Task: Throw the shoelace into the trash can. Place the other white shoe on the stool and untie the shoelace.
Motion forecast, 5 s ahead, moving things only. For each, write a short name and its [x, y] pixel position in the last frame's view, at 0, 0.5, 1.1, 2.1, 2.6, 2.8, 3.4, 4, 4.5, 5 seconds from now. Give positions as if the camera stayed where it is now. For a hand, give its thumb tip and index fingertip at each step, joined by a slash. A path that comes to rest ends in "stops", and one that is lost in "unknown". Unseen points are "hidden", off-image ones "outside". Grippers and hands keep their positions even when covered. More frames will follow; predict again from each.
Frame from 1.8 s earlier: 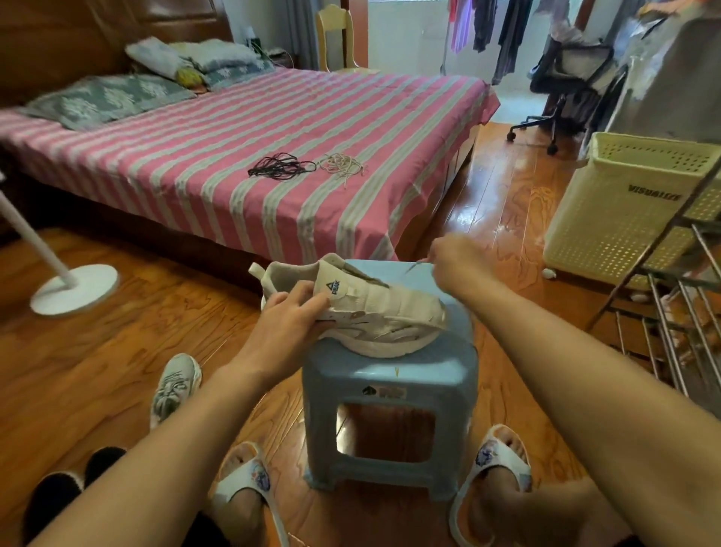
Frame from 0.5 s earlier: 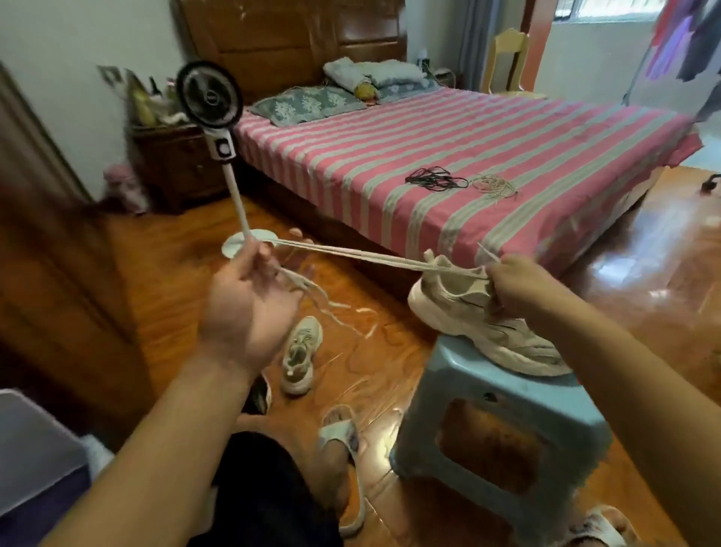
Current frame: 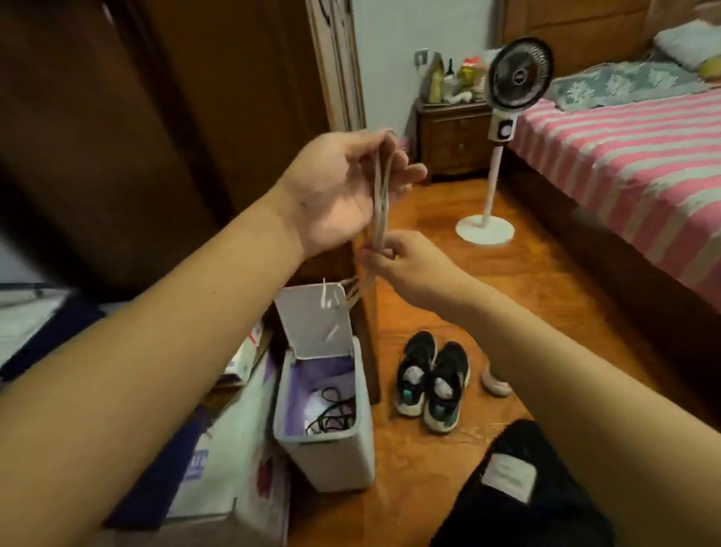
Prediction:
white sneaker: outside outside outside [582, 385] [513, 383] [516, 373] outside stops
white shoelace: [380, 214] [302, 357] hidden hidden hidden hidden hidden hidden hidden hidden
white sneaker: [496, 380] [496, 380] [496, 380] [496, 380] [491, 301] [499, 297] outside outside outside outside
white shoelace: [515, 346] [515, 346] [515, 346] [515, 346] [497, 287] [505, 276] outside outside outside outside
left hand: [380, 140]/[398, 151] [270, 326]/[278, 334] [596, 354]/[611, 346] [531, 379]/[539, 362] [491, 333]/[485, 325] [503, 326]/[494, 319] outside outside outside outside
right hand: [359, 260]/[364, 268] [320, 368]/[316, 375] [635, 344]/[618, 343] [577, 404]/[571, 399] [512, 414]/[507, 407] [526, 403]/[522, 387] outside outside outside outside

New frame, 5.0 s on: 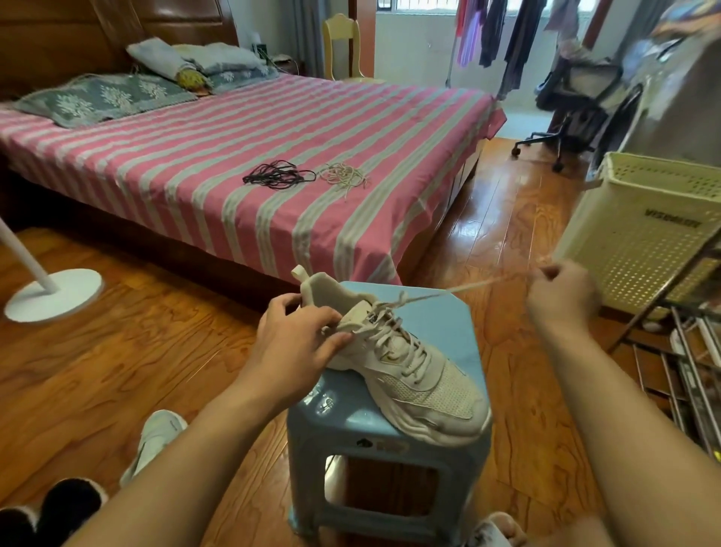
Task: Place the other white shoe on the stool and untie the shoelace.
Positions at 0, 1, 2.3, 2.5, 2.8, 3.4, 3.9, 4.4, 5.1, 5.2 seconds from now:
white sneaker: [394, 363] [386, 343] [375, 342] [385, 346] [394, 353] [396, 361] [404, 361] [398, 361] stops
white shoelace: [403, 321] [391, 313] [386, 313] [405, 319] [415, 332] [405, 337] [419, 350] [418, 347] [410, 341] [406, 344]
left hand: [350, 332]/[346, 325] [373, 336]/[359, 338] [358, 338]/[345, 342] [345, 335]/[332, 342] [348, 343]/[339, 345] [351, 341]/[341, 340] [358, 356]/[351, 347] [351, 350]/[347, 344] [344, 349]/[340, 347] [343, 351]/[340, 349]
right hand: [532, 273]/[533, 271] [397, 312]/[407, 320] [384, 328]/[400, 336] [469, 305]/[471, 318] [468, 302]/[467, 313] [401, 295]/[402, 309] [380, 316]/[395, 324] [411, 278]/[401, 292] [472, 264]/[467, 268] [508, 277]/[509, 281]

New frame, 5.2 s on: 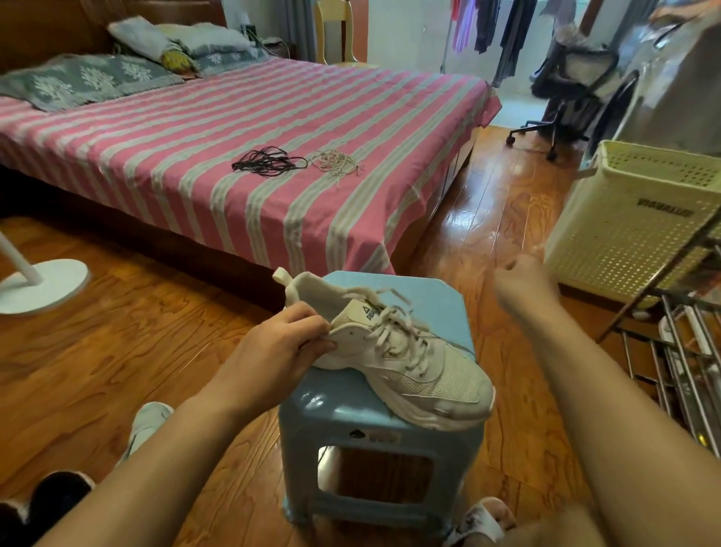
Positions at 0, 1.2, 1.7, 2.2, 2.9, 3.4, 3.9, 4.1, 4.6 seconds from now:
white sneaker: [391, 355] [375, 360] [369, 351] [365, 342] [370, 341] [384, 354] [361, 331] stops
white shoelace: [400, 334] [384, 341] [387, 337] [385, 323] [390, 326] [411, 331] [386, 307] [390, 317] [380, 305]
left hand: [335, 341]/[332, 339] [337, 335]/[333, 337] [336, 329]/[330, 331] [340, 333]/[326, 337] [349, 339]/[335, 344] [356, 339]/[338, 345] [319, 318]/[308, 324] [344, 339]/[333, 342] [347, 337]/[337, 345]
right hand: [503, 266]/[504, 270] [390, 327]/[391, 334] [393, 323]/[398, 327] [397, 319]/[400, 326] [392, 332]/[398, 316] [430, 328]/[442, 319] [453, 297]/[463, 299] [405, 330]/[414, 307] [387, 338]/[394, 324]

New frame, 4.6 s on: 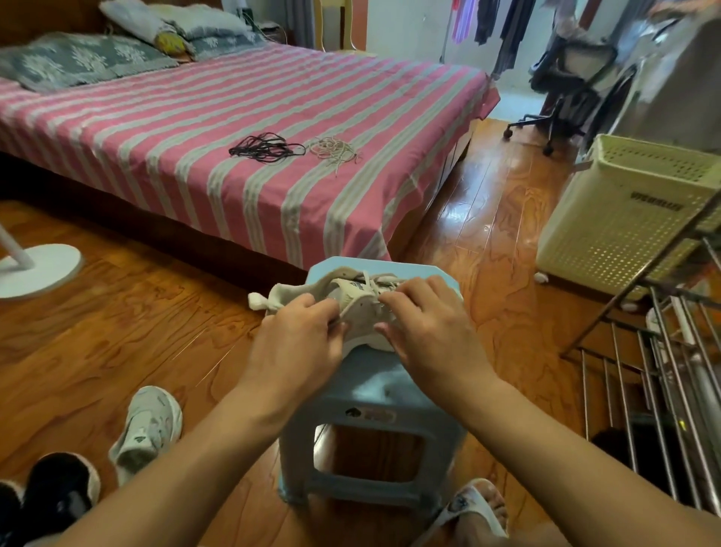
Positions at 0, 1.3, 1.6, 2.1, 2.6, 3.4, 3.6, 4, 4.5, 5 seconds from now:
white sneaker: [360, 315] [362, 297] [357, 289] [359, 290] [355, 286] [360, 302] [343, 301] [357, 311] [345, 286] [360, 304]
white shoelace: [377, 286] [405, 335] [408, 338] [403, 315] [397, 300] [396, 312] [369, 303] [395, 321] [394, 313] [398, 326]
left hand: [346, 317]/[335, 325] [317, 316]/[320, 320] [319, 317]/[330, 315] [303, 306]/[307, 309] [311, 308]/[309, 313] [314, 315]/[304, 317] [304, 312]/[290, 315] [317, 317]/[304, 321] [318, 309]/[306, 314] [311, 299]/[300, 308]
right hand: [384, 319]/[391, 305] [400, 286]/[394, 288] [399, 288]/[394, 289] [430, 295]/[430, 308] [435, 261]/[422, 264] [438, 245]/[430, 247] [491, 268]/[480, 270] [450, 247]/[444, 249] [381, 264]/[385, 266] [406, 301]/[406, 303]

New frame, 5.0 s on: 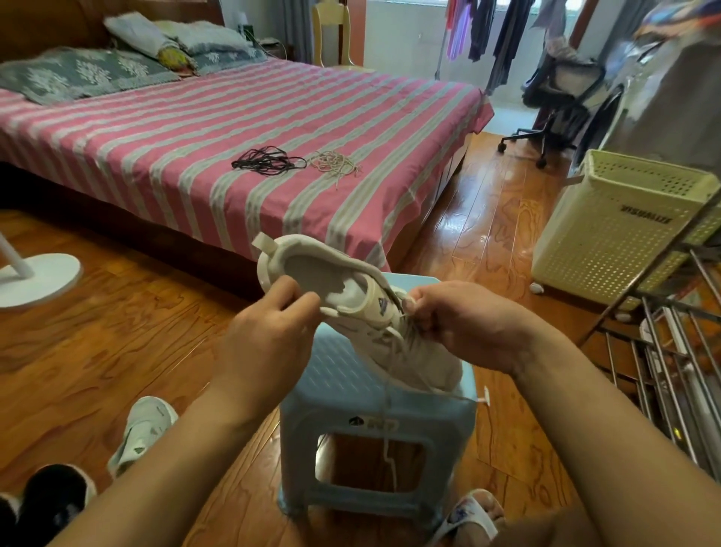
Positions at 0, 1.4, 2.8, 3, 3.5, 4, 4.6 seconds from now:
white sneaker: [365, 315] [355, 331] [361, 356] [348, 342] [322, 290] [331, 298] [339, 295]
white shoelace: [401, 336] [381, 328] [373, 353] [366, 345] [363, 309] [376, 319] [374, 326]
left hand: [318, 310]/[307, 319] [310, 326]/[297, 334] [316, 327]/[304, 335] [314, 320]/[300, 326] [288, 302]/[277, 316] [299, 321]/[296, 328] [294, 318]/[297, 316]
right hand: [409, 312]/[410, 314] [417, 272]/[410, 298] [370, 336]/[360, 331] [361, 324]/[367, 335] [373, 282]/[364, 275] [369, 313]/[378, 329] [377, 324]/[374, 315]

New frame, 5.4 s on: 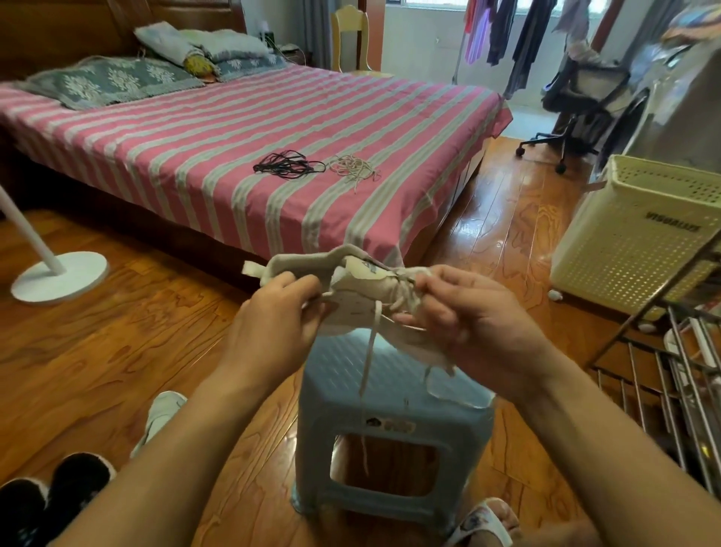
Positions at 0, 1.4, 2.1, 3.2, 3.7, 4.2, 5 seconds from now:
white sneaker: [358, 295] [276, 291] [358, 305] [374, 328] [370, 343] [379, 344] [380, 341]
white shoelace: [392, 305] [323, 290] [404, 344] [411, 360] [402, 360] [399, 343] [400, 337]
left hand: [323, 299]/[319, 303] [243, 293]/[241, 300] [330, 326]/[326, 328] [345, 324]/[336, 328] [327, 337]/[329, 335] [334, 333]/[335, 330] [342, 332]/[337, 333]
right hand: [425, 280]/[416, 287] [462, 378]/[452, 399] [404, 307]/[402, 304] [392, 333]/[410, 346] [406, 351]/[408, 370] [401, 313]/[398, 322] [425, 311]/[419, 314]

